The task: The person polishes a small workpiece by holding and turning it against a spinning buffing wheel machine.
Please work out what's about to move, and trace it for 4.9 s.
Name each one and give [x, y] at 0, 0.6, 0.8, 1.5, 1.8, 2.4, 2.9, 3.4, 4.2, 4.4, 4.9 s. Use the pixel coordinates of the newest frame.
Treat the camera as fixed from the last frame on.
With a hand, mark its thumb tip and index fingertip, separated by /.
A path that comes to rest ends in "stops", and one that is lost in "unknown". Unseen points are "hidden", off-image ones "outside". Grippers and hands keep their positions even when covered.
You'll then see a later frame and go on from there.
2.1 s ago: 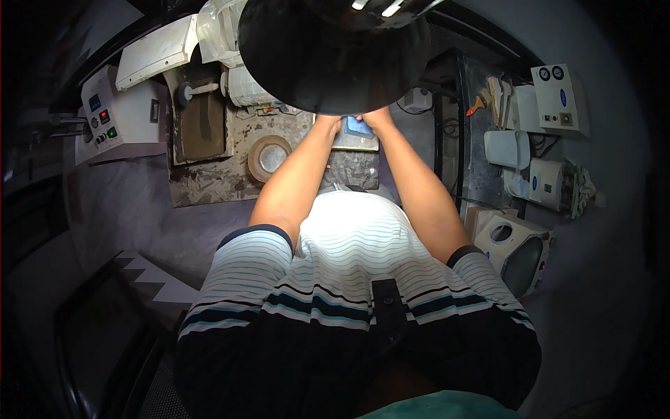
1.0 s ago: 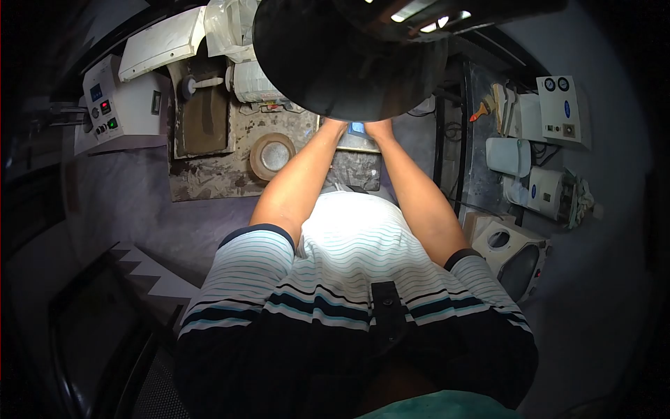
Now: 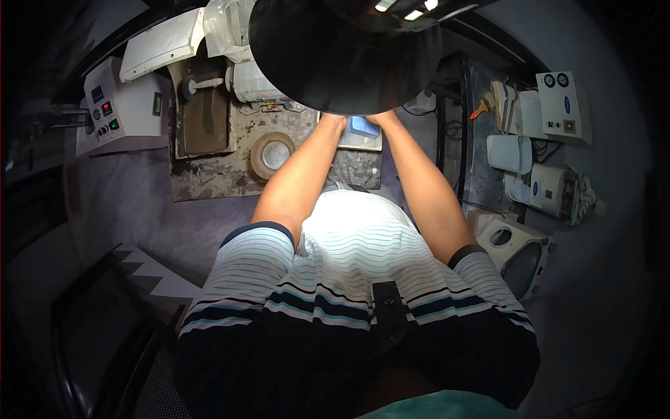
left hand: [352, 80]/[353, 76] [351, 83]/[348, 78] [350, 80]/[347, 76] [350, 81]/[350, 78] [349, 80]/[350, 77] [353, 80]/[355, 78] [344, 85]/[344, 78] [357, 88]/[359, 91] [354, 87]/[357, 91] [355, 85]/[357, 90] [348, 81]/[349, 77]
right hand: [361, 99]/[362, 94] [360, 98]/[359, 95] [358, 96]/[358, 91] [363, 104]/[356, 105] [359, 100]/[354, 100] [361, 100]/[362, 96] [359, 95]/[359, 83] [359, 102]/[355, 103] [357, 101]/[354, 100] [355, 100]/[353, 101] [349, 92]/[356, 84]

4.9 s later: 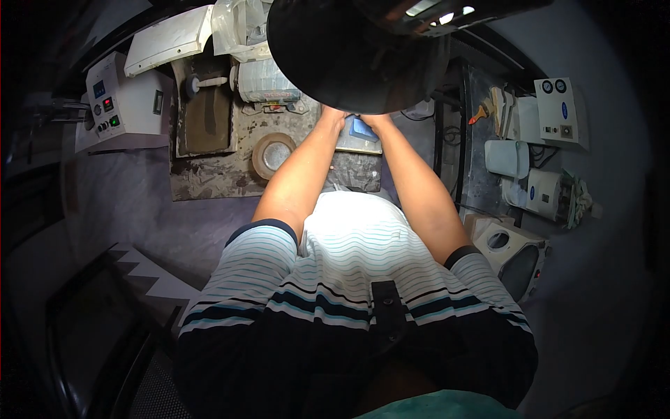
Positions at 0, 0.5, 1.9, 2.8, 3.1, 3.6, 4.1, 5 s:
right hand: [352, 94]/[359, 88] [364, 107]/[360, 109] [360, 98]/[359, 96] [361, 101]/[360, 90] [369, 104]/[365, 100] [366, 98]/[364, 85] [369, 104]/[369, 97] [357, 103]/[355, 104]

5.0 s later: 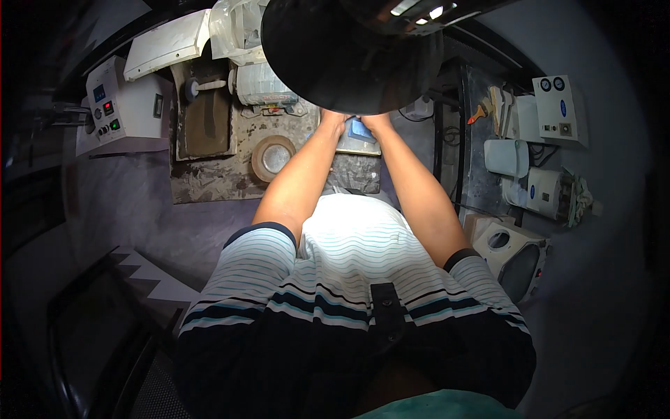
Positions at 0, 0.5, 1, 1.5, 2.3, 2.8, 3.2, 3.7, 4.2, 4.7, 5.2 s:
left hand: [351, 89]/[352, 90] [350, 90]/[351, 90] [352, 102]/[355, 98] [339, 96]/[344, 94] [343, 112]/[343, 104] [344, 114]/[351, 112] [348, 114]/[354, 114] [352, 110]/[357, 111] [353, 99]/[357, 101] [351, 102]/[355, 103] [349, 103]/[353, 105]
right hand: [355, 105]/[354, 105] [361, 107]/[361, 106] [359, 102]/[363, 96] [350, 103]/[357, 87] [364, 120]/[361, 116] [370, 122]/[365, 116] [371, 123]/[369, 112] [368, 113]/[366, 116] [366, 101]/[365, 105] [361, 105]/[362, 110] [359, 108]/[359, 109]

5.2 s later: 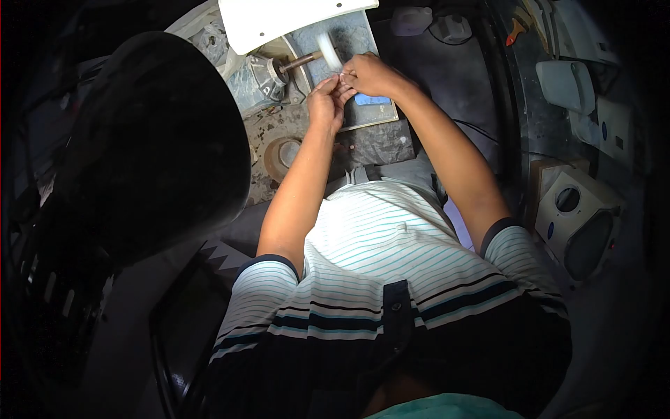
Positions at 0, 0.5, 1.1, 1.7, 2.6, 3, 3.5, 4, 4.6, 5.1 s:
small pink denture piece: [341, 73] [343, 80] [336, 73] [335, 73] [341, 81] [341, 87] [340, 90] [335, 76] stops
left hand: [334, 77]/[340, 76] [338, 83]/[345, 83] [331, 72]/[336, 71] [330, 75]/[336, 73] [334, 83]/[337, 85] [335, 87]/[334, 90] [333, 89]/[339, 91] [329, 78]/[338, 77] [334, 72]/[337, 72] [334, 71]/[332, 72]
right hand: [346, 78]/[349, 77] [347, 82]/[346, 81] [341, 68]/[341, 67] [341, 72]/[339, 72] [346, 77]/[344, 79] [346, 81]/[344, 85] [349, 87]/[344, 83] [344, 80]/[344, 78] [344, 71]/[343, 72] [339, 69]/[341, 70]

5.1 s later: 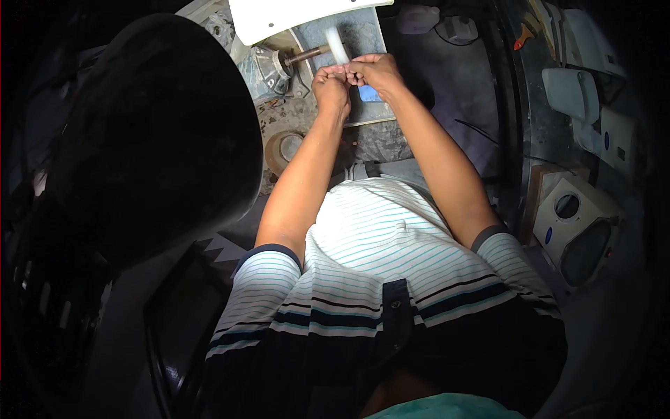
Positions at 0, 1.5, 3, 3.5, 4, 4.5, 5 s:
small pink denture piece: [343, 67] [296, 150] [285, 143] [291, 133] [324, 96] [349, 84] [347, 71]
blue polishing compound block: [370, 94] [347, 86] [342, 84] [346, 82] [355, 85] hidden hidden
left hand: [340, 67]/[338, 67] [294, 154]/[287, 149] [283, 152]/[280, 144] [288, 143]/[286, 133] [318, 102]/[319, 97] [343, 87]/[347, 83] [341, 72]/[346, 70]
right hand: [346, 65]/[348, 66] [344, 79]/[355, 73] [342, 72]/[354, 62] [341, 73]/[352, 60] [353, 87]/[357, 74] [350, 83]/[352, 83] [351, 73]/[352, 76]

